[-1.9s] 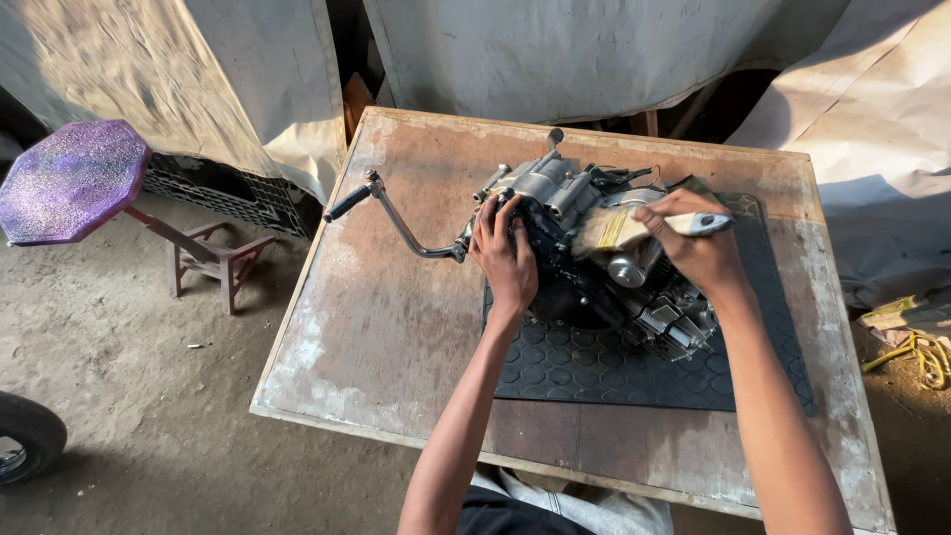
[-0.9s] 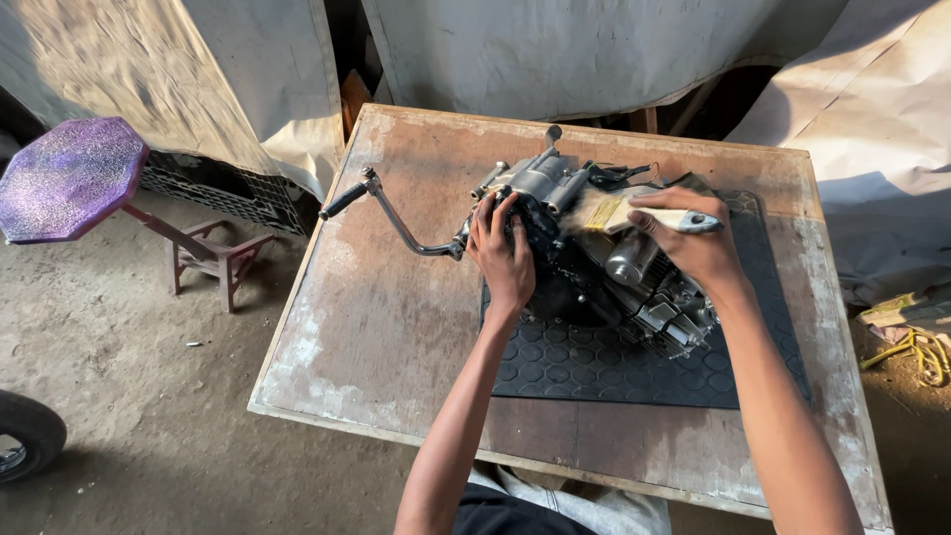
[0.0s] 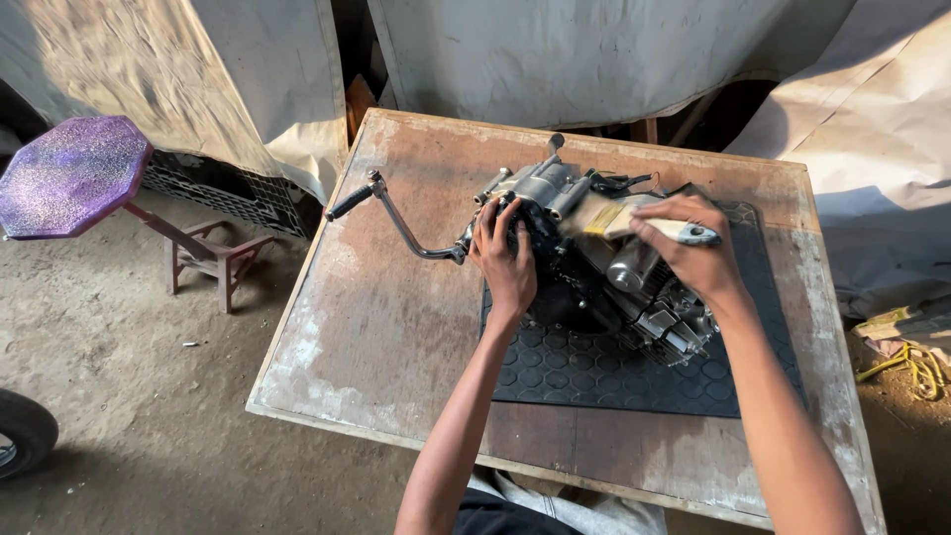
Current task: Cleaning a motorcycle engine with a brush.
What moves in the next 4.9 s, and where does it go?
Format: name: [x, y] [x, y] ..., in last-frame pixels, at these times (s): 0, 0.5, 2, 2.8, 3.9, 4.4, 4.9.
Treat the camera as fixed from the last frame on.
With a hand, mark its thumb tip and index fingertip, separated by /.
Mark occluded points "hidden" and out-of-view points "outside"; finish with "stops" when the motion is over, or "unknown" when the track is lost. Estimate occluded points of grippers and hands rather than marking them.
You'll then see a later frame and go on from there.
paintbrush with white handle: [639, 224] [647, 215] [647, 230] [636, 252] [652, 244] [652, 246] [647, 238]
left hand: [521, 224]/[519, 198] [510, 230]/[513, 199] [504, 245]/[487, 213] stops
right hand: [632, 227]/[634, 217] [635, 219]/[641, 206] [641, 225]/[643, 219] [631, 240]/[630, 236] [644, 238]/[643, 215] [646, 238]/[637, 221] [648, 234]/[649, 228]

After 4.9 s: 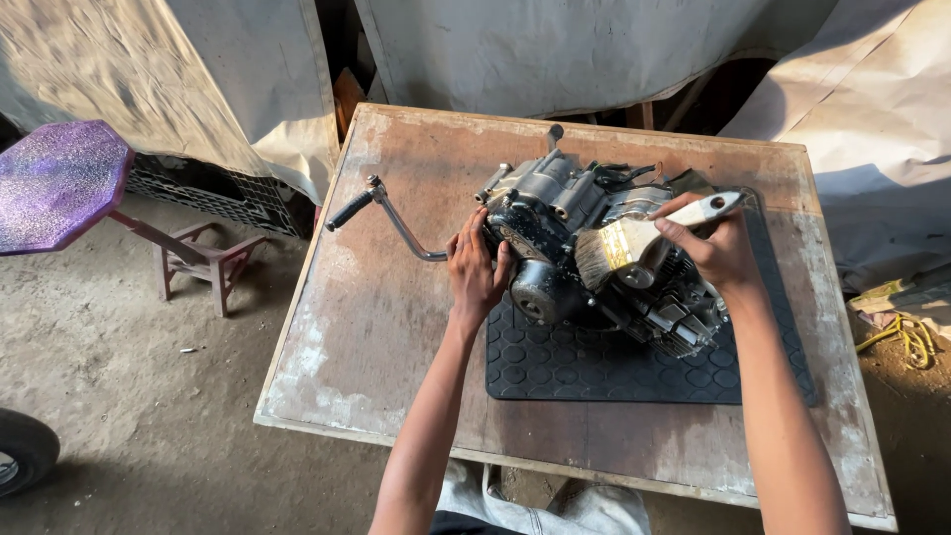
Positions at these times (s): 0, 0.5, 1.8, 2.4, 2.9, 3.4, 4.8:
paintbrush with white handle: [654, 230] [665, 217] [650, 220] [645, 235] [648, 239] [647, 232] [652, 210]
left hand: [508, 243]/[487, 209] [510, 243]/[488, 208] [507, 244]/[487, 211] [508, 243]/[487, 210] [508, 244]/[487, 209] [507, 243]/[487, 209] [491, 260]/[469, 224]
right hand: [655, 226]/[655, 220] [660, 203]/[662, 200] [647, 218]/[651, 210] [644, 241]/[647, 224] [650, 229]/[647, 226] [647, 234]/[644, 220] [654, 216]/[649, 202]

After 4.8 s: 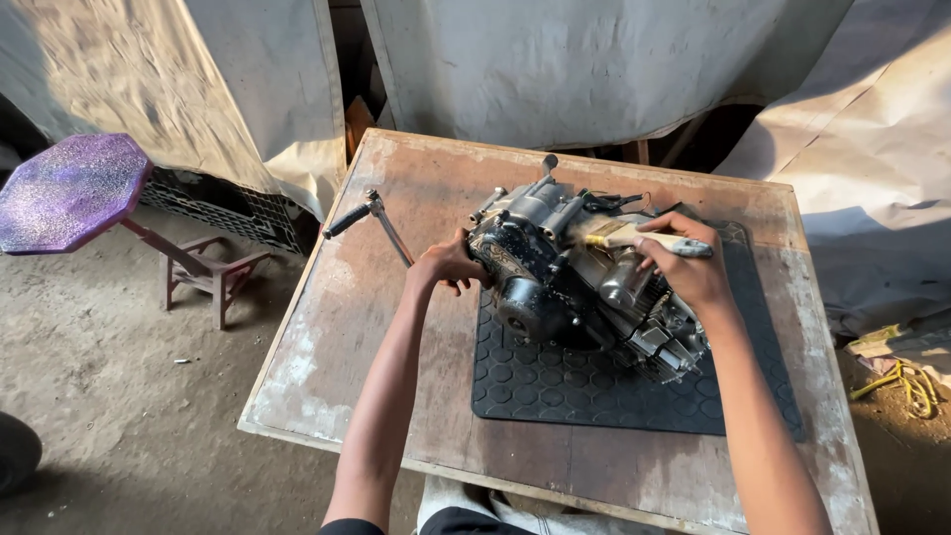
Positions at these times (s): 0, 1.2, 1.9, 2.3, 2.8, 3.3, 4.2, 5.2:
paintbrush with white handle: [637, 239] [636, 245] [620, 264] [631, 247] [632, 246] [632, 246] [642, 242] [633, 244]
left hand: [486, 282]/[467, 247] [495, 279]/[469, 248] [490, 280]/[471, 229] stops
right hand: [639, 245]/[635, 232] [633, 252]/[629, 238] [620, 267]/[619, 255] [631, 255]/[628, 237] [628, 256]/[627, 237] [630, 256]/[625, 237] [645, 237]/[643, 229] [628, 257]/[625, 239]

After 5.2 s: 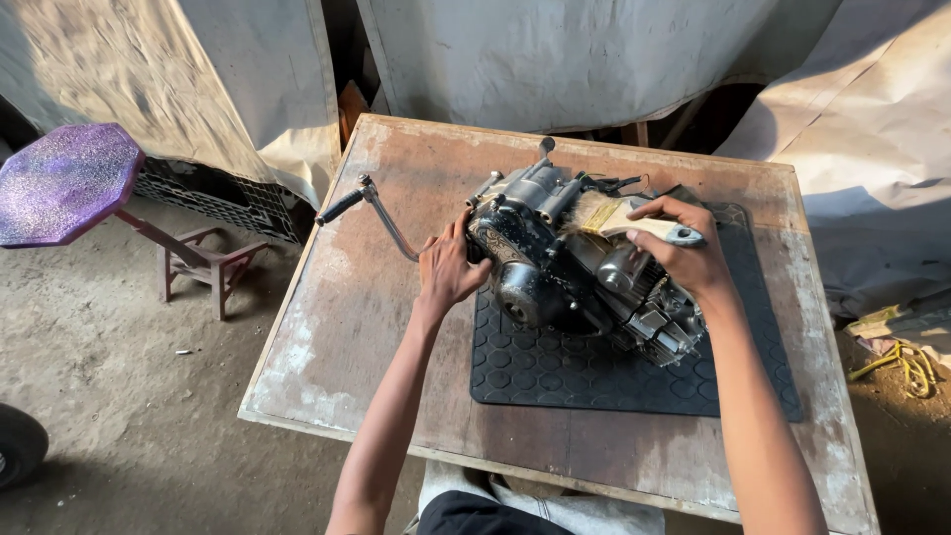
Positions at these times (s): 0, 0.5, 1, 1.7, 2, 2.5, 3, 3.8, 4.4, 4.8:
paintbrush with white handle: [633, 224] [635, 232] [637, 236] [623, 240] [624, 235] [628, 233] [631, 236] [626, 243] [633, 229] [636, 225]
left hand: [488, 264]/[468, 209] [534, 218]/[522, 186] [534, 214]/[521, 184] [532, 214]/[517, 182] [531, 213]/[518, 182] [546, 246]/[517, 185] [553, 250]/[515, 187] [547, 243]/[515, 189] [545, 240]/[516, 189] [542, 236]/[518, 190]
right hand: [628, 237]/[625, 220] [635, 230]/[630, 224] [631, 235]/[630, 227] [611, 234]/[608, 229] [615, 224]/[614, 224] [616, 226]/[617, 223] [603, 237]/[600, 227] [594, 254]/[595, 244] [619, 236]/[617, 222] [621, 236]/[619, 219]

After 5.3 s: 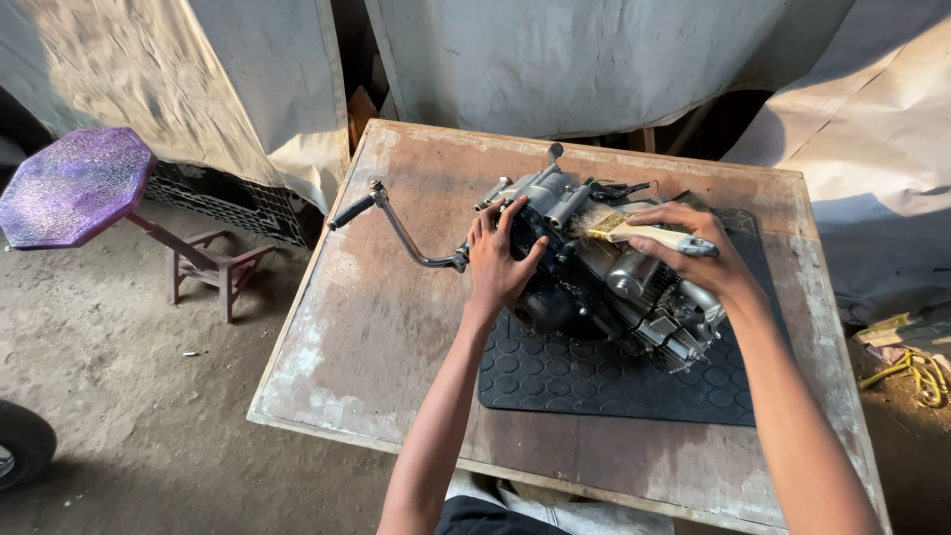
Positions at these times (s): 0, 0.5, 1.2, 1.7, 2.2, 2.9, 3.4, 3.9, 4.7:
paintbrush with white handle: [643, 233] [641, 224] [656, 214] [659, 194] [638, 218] [627, 239] [652, 214] [649, 224] [644, 227]
right hand: [628, 245]/[626, 226] [637, 230]/[642, 198] [665, 215]/[660, 199] [661, 208]/[660, 189] [642, 233]/[638, 213] [647, 225]/[639, 221] [668, 211]/[666, 205] [631, 234]/[634, 207] [634, 237]/[631, 223]

